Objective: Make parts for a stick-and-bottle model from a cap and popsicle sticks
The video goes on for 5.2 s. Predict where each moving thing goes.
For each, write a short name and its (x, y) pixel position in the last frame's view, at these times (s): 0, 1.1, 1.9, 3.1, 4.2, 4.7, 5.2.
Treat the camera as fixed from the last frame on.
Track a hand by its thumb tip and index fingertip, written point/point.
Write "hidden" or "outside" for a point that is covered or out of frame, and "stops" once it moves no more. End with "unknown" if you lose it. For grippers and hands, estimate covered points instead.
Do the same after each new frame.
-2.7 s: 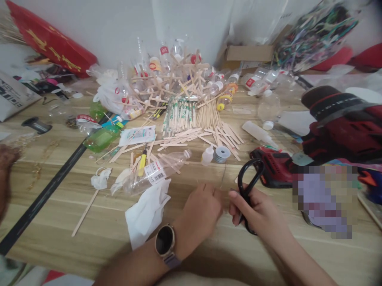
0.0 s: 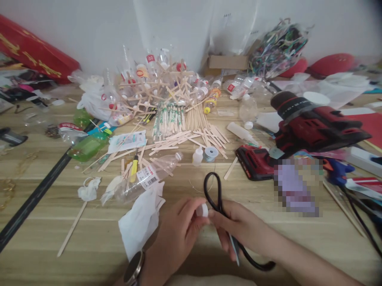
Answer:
white bottle cap: (203, 210) (194, 212) (205, 219) (203, 196) (188, 152) stops
black scissors: (228, 226) (224, 216) (273, 269) stops
red and black cordless drill: (301, 133) (301, 133) (301, 133) (303, 133) (263, 229) (258, 230) (256, 227)
left hand: (206, 214)/(206, 205) (187, 204)/(203, 202) (202, 209)/(211, 228) (205, 185)/(211, 201) (178, 143)/(196, 151) (178, 144)/(193, 153) (178, 143)/(192, 154)
right hand: (205, 211)/(211, 226) (219, 208)/(223, 215) (208, 217)/(199, 205) (275, 136)/(273, 138) (258, 217)/(237, 203) (255, 214)/(233, 204) (251, 215)/(232, 206)

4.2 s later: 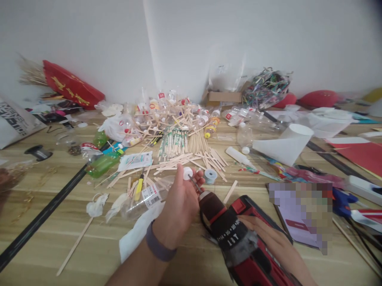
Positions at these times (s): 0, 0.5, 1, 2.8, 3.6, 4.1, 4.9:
white bottle cap: (187, 173) (186, 173) (185, 174) hidden (178, 170) stops
red and black cordless drill: (248, 246) (245, 249) (245, 248) (237, 251) (239, 254) (240, 256) (242, 257)
right hand: (248, 238)/(230, 223) (246, 236)/(227, 225) (244, 237)/(227, 228) (220, 232)/(216, 221) (220, 232)/(217, 222) (219, 231)/(217, 224) (220, 235)/(216, 223)

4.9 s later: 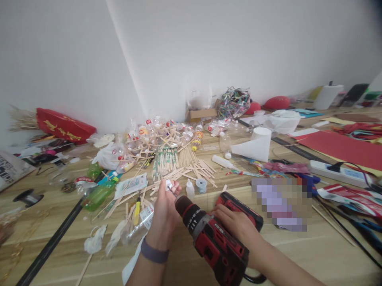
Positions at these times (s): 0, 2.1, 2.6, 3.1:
red and black cordless drill: (220, 240) (222, 243) (221, 244) (228, 255)
right hand: (211, 234)/(207, 225) (214, 237)/(207, 227) (213, 237)/(207, 228) (219, 233)/(207, 224)

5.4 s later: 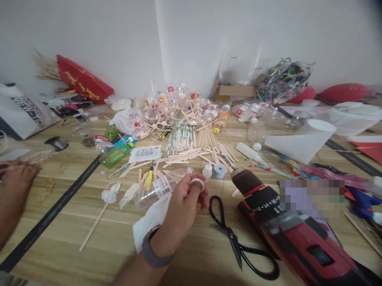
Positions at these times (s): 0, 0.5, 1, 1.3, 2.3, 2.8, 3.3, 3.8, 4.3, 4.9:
white bottle cap: (197, 185) (199, 184) (188, 174) (189, 174) (189, 176) (189, 177) (188, 174) stops
red and black cordless drill: (295, 242) (280, 244) (258, 245) (249, 246) (246, 245) (244, 248) stops
left hand: (204, 178)/(205, 181) (203, 183)/(205, 177) (181, 168)/(195, 167) (180, 166)/(193, 169) unknown

